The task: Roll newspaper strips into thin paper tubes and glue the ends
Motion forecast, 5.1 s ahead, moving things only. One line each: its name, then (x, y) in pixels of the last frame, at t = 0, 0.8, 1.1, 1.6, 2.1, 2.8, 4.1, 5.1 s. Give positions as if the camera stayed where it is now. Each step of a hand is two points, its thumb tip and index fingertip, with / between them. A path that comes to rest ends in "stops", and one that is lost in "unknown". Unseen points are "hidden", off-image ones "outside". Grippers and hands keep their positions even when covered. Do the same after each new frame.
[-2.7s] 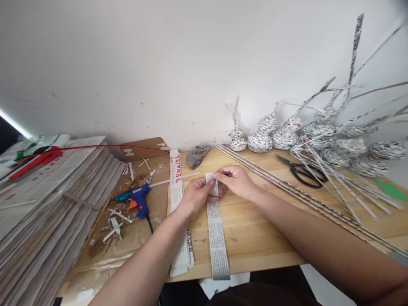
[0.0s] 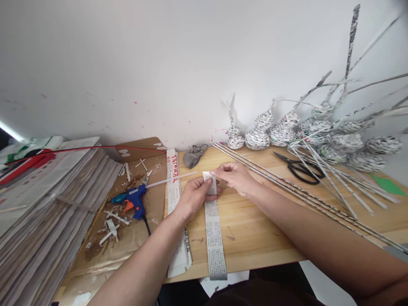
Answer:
right hand: (212, 171)/(216, 176) (211, 175)/(213, 178) (211, 174)/(215, 179) (212, 176)/(210, 181) (212, 176)/(211, 179) (213, 176)/(211, 177) (214, 166)/(218, 177) (212, 174)/(212, 180)

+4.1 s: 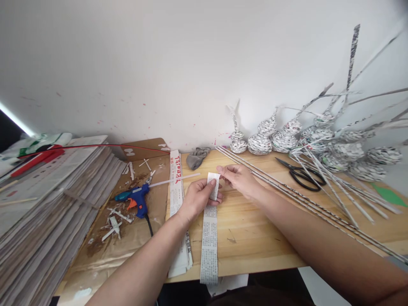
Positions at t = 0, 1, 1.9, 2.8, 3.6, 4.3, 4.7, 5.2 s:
left hand: (217, 180)/(221, 186) (215, 178)/(219, 184) (221, 185)/(221, 189) (223, 186)/(222, 184) (221, 183)/(225, 188) (217, 181)/(221, 185) stops
right hand: (218, 168)/(220, 179) (216, 176)/(215, 182) (213, 177)/(219, 181) (212, 179)/(219, 182) (213, 177)/(218, 182) (215, 174)/(220, 181) (214, 179)/(214, 184) (214, 174)/(219, 180)

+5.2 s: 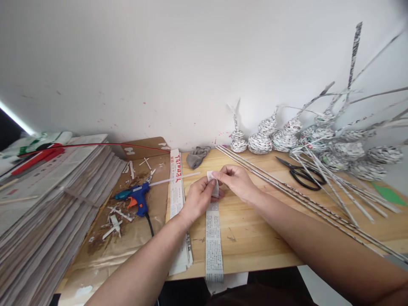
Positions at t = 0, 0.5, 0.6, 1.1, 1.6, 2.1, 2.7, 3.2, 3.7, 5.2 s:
left hand: (217, 180)/(221, 183) (208, 172)/(212, 173) (208, 172)/(211, 173) (205, 170)/(209, 174) (216, 177)/(218, 181) (214, 176)/(217, 181) (211, 173)/(215, 181) (214, 177)/(216, 182) unknown
right hand: (214, 172)/(219, 179) (198, 163)/(197, 151) (193, 160)/(193, 152) (202, 137)/(199, 149) (209, 172)/(209, 178) (213, 171)/(211, 176) (212, 172)/(210, 174) (211, 173)/(215, 175) (210, 174)/(220, 177) (210, 177)/(216, 179)

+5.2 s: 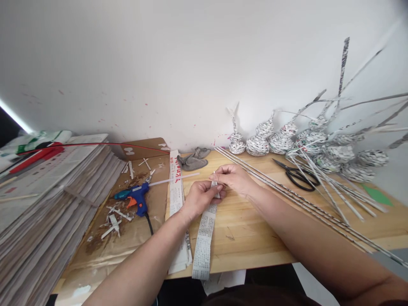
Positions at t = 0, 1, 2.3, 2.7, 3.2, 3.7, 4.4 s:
newspaper strip: (206, 226) (205, 226) (211, 226) (208, 223) (209, 220) stops
left hand: (224, 186)/(225, 192) (225, 187)/(228, 191) (228, 190)/(231, 195) (229, 191)/(231, 200) stops

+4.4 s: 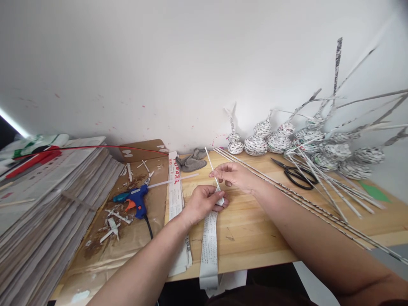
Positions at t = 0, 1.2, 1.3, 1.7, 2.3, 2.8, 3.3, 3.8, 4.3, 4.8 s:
left hand: (228, 192)/(229, 200) (227, 193)/(230, 201) (227, 193)/(230, 200) (227, 193)/(230, 200) (227, 193)/(230, 200) (227, 193)/(229, 200) (229, 197)/(230, 203) (230, 198)/(231, 203) stops
right hand: (213, 175)/(215, 178) (214, 172)/(215, 175) (214, 175)/(212, 178) (216, 173)/(210, 177) (213, 174)/(216, 179) (214, 171)/(214, 178) (219, 165)/(218, 169) (218, 168)/(217, 173) (217, 171)/(213, 177) (216, 171)/(218, 176)

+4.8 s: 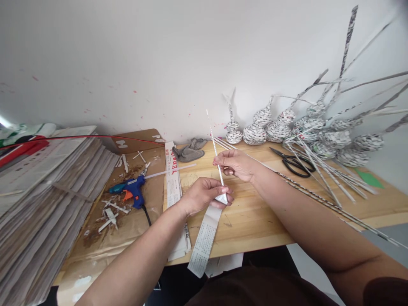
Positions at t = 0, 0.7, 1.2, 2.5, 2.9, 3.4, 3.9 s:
newspaper strip: (215, 209) (214, 207) (214, 206) (218, 199) (215, 197) (212, 195) (217, 196)
left hand: (231, 188)/(232, 193) (230, 187)/(230, 193) (229, 185)/(230, 191) (229, 188)/(232, 191) (226, 187)/(230, 191) (223, 183)/(226, 188) (228, 187)/(228, 192)
right hand: (214, 160)/(216, 165) (215, 160)/(217, 166) (214, 163)/(215, 169) (199, 150)/(197, 147) (189, 143)/(192, 148) (203, 132)/(204, 140) (215, 164)/(214, 169)

